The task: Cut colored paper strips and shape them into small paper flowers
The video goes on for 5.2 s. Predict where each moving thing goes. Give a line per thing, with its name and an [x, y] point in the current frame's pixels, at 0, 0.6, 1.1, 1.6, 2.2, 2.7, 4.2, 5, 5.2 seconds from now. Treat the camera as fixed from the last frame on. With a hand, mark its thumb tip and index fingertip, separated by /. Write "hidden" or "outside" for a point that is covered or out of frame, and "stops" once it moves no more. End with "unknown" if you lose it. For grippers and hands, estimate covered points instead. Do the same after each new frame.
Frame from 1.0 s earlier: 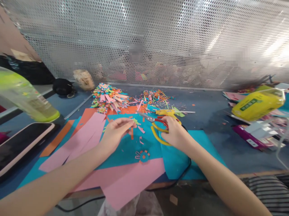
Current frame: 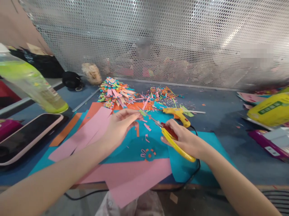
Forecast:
yellow-handled scissors: [165, 131] [164, 132] [164, 132] [164, 127] [171, 127] [171, 127] [176, 121] stops
small green paper piece: [143, 113] [143, 114] [142, 113] [145, 119] [154, 139] [157, 140] hidden hidden hidden
left hand: [139, 114]/[139, 114] [139, 115]/[139, 115] [140, 115]/[138, 115] [143, 118]/[142, 120] [144, 151]/[153, 149] [144, 151]/[153, 151] [149, 110]/[151, 110] [151, 110]/[154, 100] [152, 108]/[154, 101]
right hand: [160, 138]/[168, 134] [160, 139]/[169, 135] [159, 138]/[168, 135] [160, 132]/[169, 130] [156, 141]/[162, 131] [158, 143]/[164, 131] [166, 126]/[173, 120] stops

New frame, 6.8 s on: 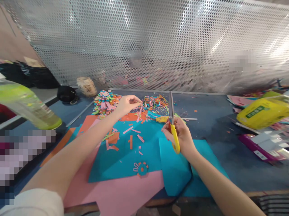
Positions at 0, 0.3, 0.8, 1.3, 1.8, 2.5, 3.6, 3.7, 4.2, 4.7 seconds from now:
yellow-handled scissors: [173, 125] [172, 124] [185, 118] [191, 115] [189, 116] [187, 117] [183, 117] stops
left hand: [142, 104]/[141, 103] [145, 114]/[146, 107] [139, 102]/[140, 100] [151, 98]/[151, 97] [150, 89]/[152, 86] [151, 84]/[150, 85] [146, 106]/[147, 103] [147, 107]/[148, 105] [152, 88]/[149, 90] [150, 93]/[151, 88]
right hand: [161, 130]/[168, 124] [161, 130]/[168, 124] [170, 122]/[180, 119] [176, 116]/[186, 114] [175, 116]/[184, 115] [174, 119]/[183, 115] [171, 121]/[180, 117] stops

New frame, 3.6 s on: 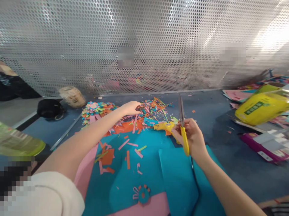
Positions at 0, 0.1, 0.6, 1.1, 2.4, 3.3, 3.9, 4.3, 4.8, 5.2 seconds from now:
yellow-handled scissors: [183, 127] [183, 127] [183, 127] [183, 127] [180, 128] [179, 131] [163, 151] [157, 160] [158, 160] [164, 152]
small green paper piece: hidden hidden hidden hidden hidden hidden [150, 163] [150, 163] [146, 164] [137, 147]
left hand: [142, 113]/[142, 109] [143, 114]/[143, 111] [146, 94]/[143, 96] [144, 98]/[145, 93] [141, 105]/[144, 101] [159, 125]/[158, 123] [150, 160]/[148, 155] [151, 168]/[148, 159] [149, 165]/[146, 160] [136, 152]/[135, 149]
right hand: [170, 132]/[180, 127] [170, 132]/[180, 127] [170, 132]/[180, 126] [170, 132]/[179, 126] [169, 132]/[178, 127] [166, 135]/[173, 130] [154, 169]/[160, 151] [148, 168]/[154, 153] [148, 161]/[154, 152] [153, 156]/[159, 147]

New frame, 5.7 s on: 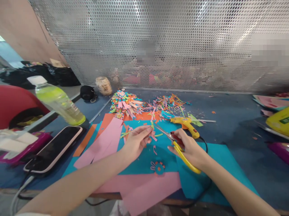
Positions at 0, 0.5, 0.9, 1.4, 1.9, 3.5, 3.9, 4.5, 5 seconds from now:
left hand: [152, 129]/[151, 128] [154, 132]/[154, 132] [157, 135]/[157, 135] [154, 130]/[153, 133] [153, 130]/[152, 134] [156, 133]/[154, 137] stops

